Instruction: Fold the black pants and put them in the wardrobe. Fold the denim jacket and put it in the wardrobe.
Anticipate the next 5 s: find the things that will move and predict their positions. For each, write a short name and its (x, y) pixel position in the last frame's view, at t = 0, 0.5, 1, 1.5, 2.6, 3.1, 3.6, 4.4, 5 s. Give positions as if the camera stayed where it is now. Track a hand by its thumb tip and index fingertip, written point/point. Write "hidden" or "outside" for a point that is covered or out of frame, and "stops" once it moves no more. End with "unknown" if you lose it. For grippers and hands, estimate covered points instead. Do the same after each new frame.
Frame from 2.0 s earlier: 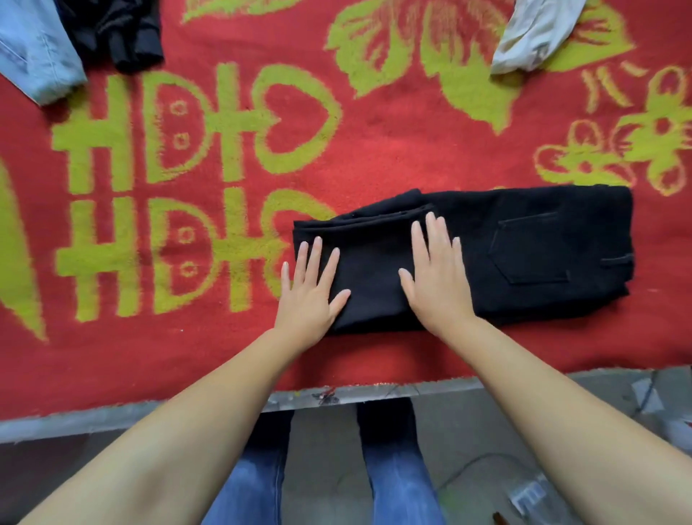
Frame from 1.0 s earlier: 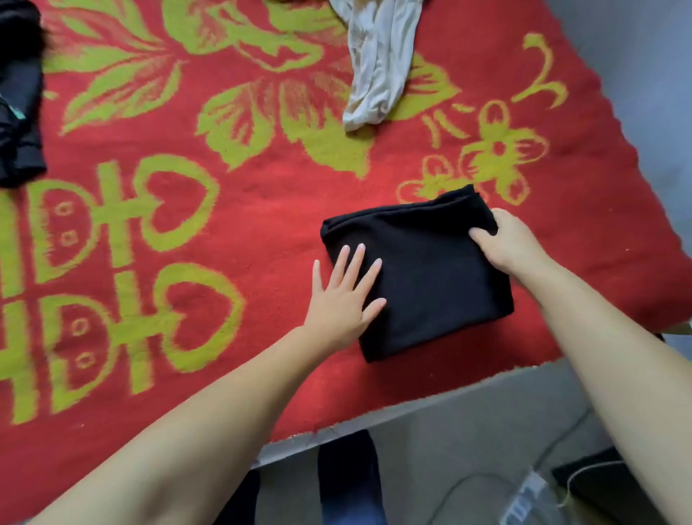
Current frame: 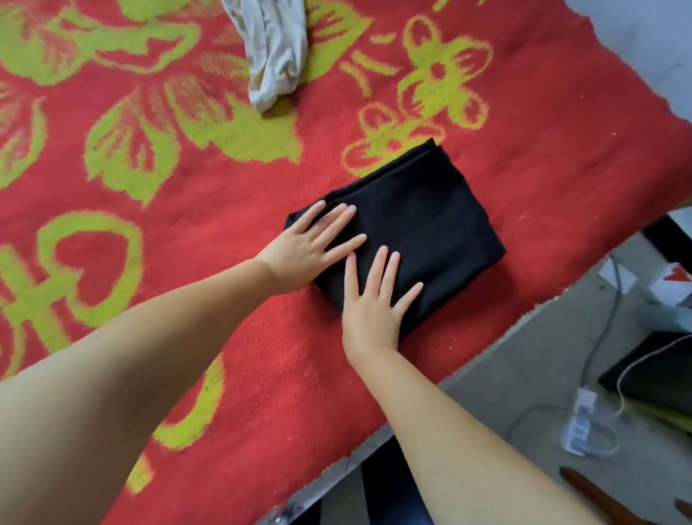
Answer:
black pants: (402, 236) (387, 188) outside hidden hidden hidden outside outside outside
left hand: (313, 252)/(361, 230) (335, 218)/(372, 177) outside unknown
right hand: (351, 308)/(358, 251) (407, 261)/(384, 190) outside unknown

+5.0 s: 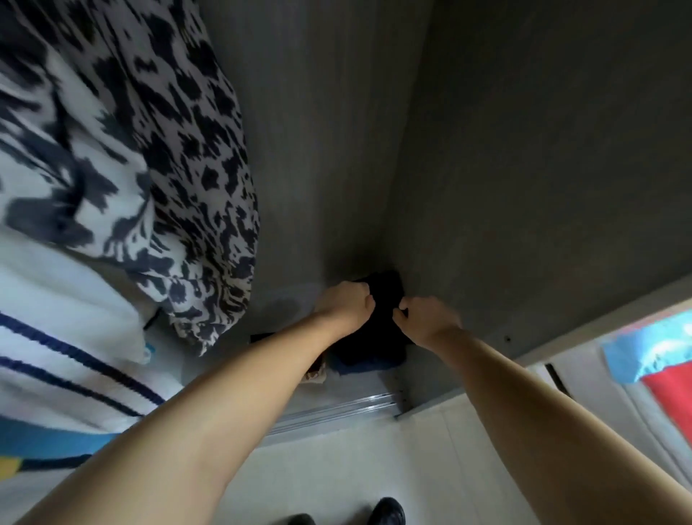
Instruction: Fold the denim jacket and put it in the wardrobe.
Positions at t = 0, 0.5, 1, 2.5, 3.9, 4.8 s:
left hand: (368, 291)/(365, 298) (454, 362)/(441, 367) outside outside outside outside
right hand: (394, 305)/(400, 308) (474, 369)/(480, 380) outside outside outside outside

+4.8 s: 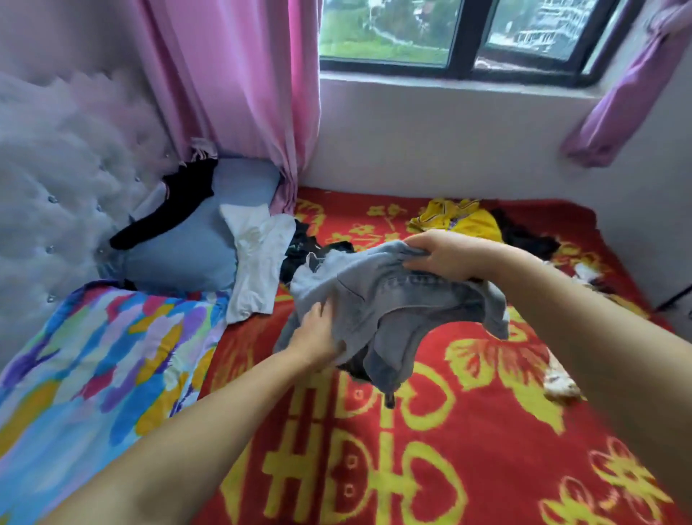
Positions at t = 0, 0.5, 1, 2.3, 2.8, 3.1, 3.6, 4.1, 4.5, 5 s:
light blue denim jacket: (384, 303) (435, 286) (542, 265) (491, 261) (589, 222) (554, 262) (499, 324) (464, 297) (476, 265) (514, 240)
left hand: (343, 338)/(333, 292) (374, 321)/(367, 310) (433, 294)/(429, 302) (480, 269)/(486, 237) (443, 361)/(430, 353) unknown
right hand: (402, 263)/(410, 265) (555, 137)/(545, 118) outside outside outside unknown

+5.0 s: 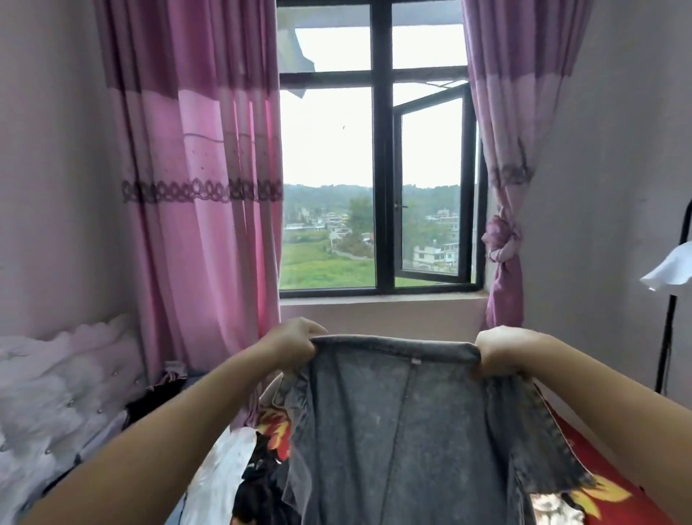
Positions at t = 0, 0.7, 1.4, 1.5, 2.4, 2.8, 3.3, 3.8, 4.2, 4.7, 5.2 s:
light blue denim jacket: (411, 433) (365, 453) (372, 438) (360, 444) (374, 467) (379, 477) (399, 470) outside outside outside outside
left hand: (312, 350)/(332, 351) (327, 342)/(335, 330) (317, 327)/(319, 334) (339, 326)/(340, 329) (329, 352)/(334, 342) (335, 375)/(340, 366) (345, 318)/(342, 326) outside outside outside outside
right hand: (484, 372)/(490, 369) (419, 348)/(416, 337) (416, 307)/(417, 306) (388, 311)/(390, 313) (357, 371)/(342, 352) (430, 451)/(428, 450) (417, 373)/(414, 373) outside outside outside outside

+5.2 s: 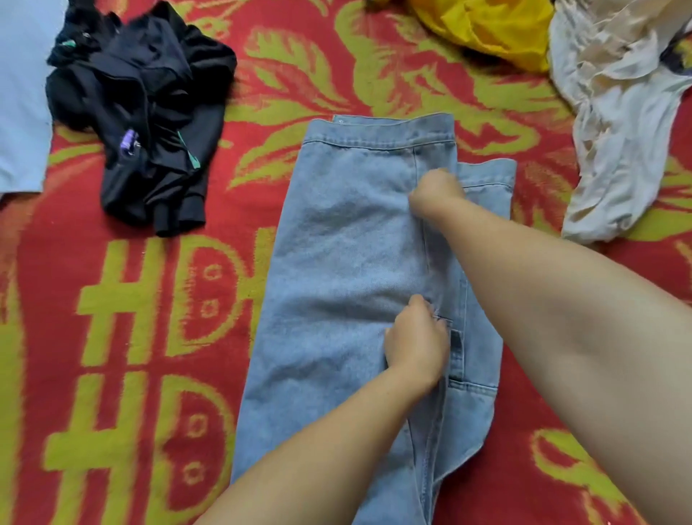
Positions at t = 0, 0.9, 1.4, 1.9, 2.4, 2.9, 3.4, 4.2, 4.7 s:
light blue denim jacket: (362, 314) (394, 325) (383, 363) (379, 371) (378, 374) (384, 351) (403, 291) (401, 306) (385, 359)
left hand: (435, 314)/(430, 312) (513, 377)/(526, 354) (346, 444)/(361, 390) outside/(345, 464) outside outside (322, 332)/(316, 345) (294, 457)/(340, 414) (323, 339)/(328, 325)
right hand: (421, 197)/(432, 192) (515, 188)/(526, 174) (461, 344)/(465, 305) (439, 487)/(449, 520) outside outside (324, 484)/(325, 403) (406, 470)/(351, 427) (440, 357)/(428, 332)

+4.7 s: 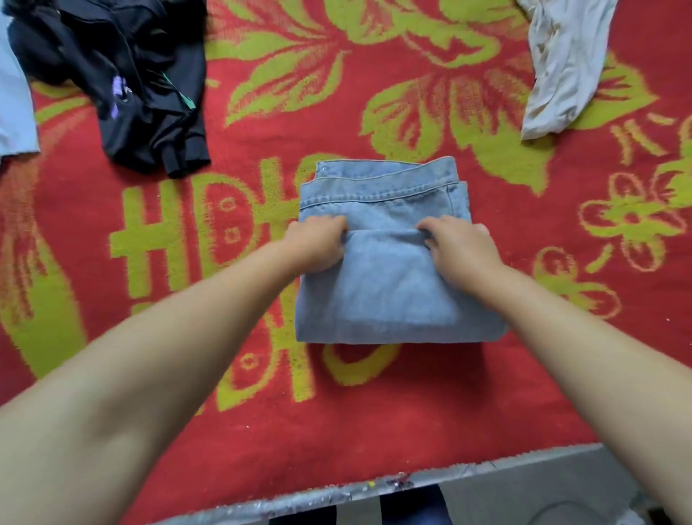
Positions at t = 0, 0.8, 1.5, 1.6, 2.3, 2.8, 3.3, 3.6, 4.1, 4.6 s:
light blue denim jacket: (389, 254) (390, 254) (389, 310) (386, 291) (378, 255) (379, 253) (331, 209) (79, 277) hidden hidden
left hand: (339, 241)/(339, 233) (387, 302)/(374, 267) (327, 360)/(352, 331) (315, 313)/(337, 292) (368, 252)/(355, 216) (337, 295)/(357, 241) (249, 260)/(289, 185) outside unknown
right hand: (434, 237)/(422, 223) (390, 288)/(383, 255) (439, 344)/(413, 339) (430, 291)/(416, 282) (382, 252)/(385, 214) (403, 283)/(373, 248) (372, 228)/(315, 184) (171, 300)/(9, 267) unknown

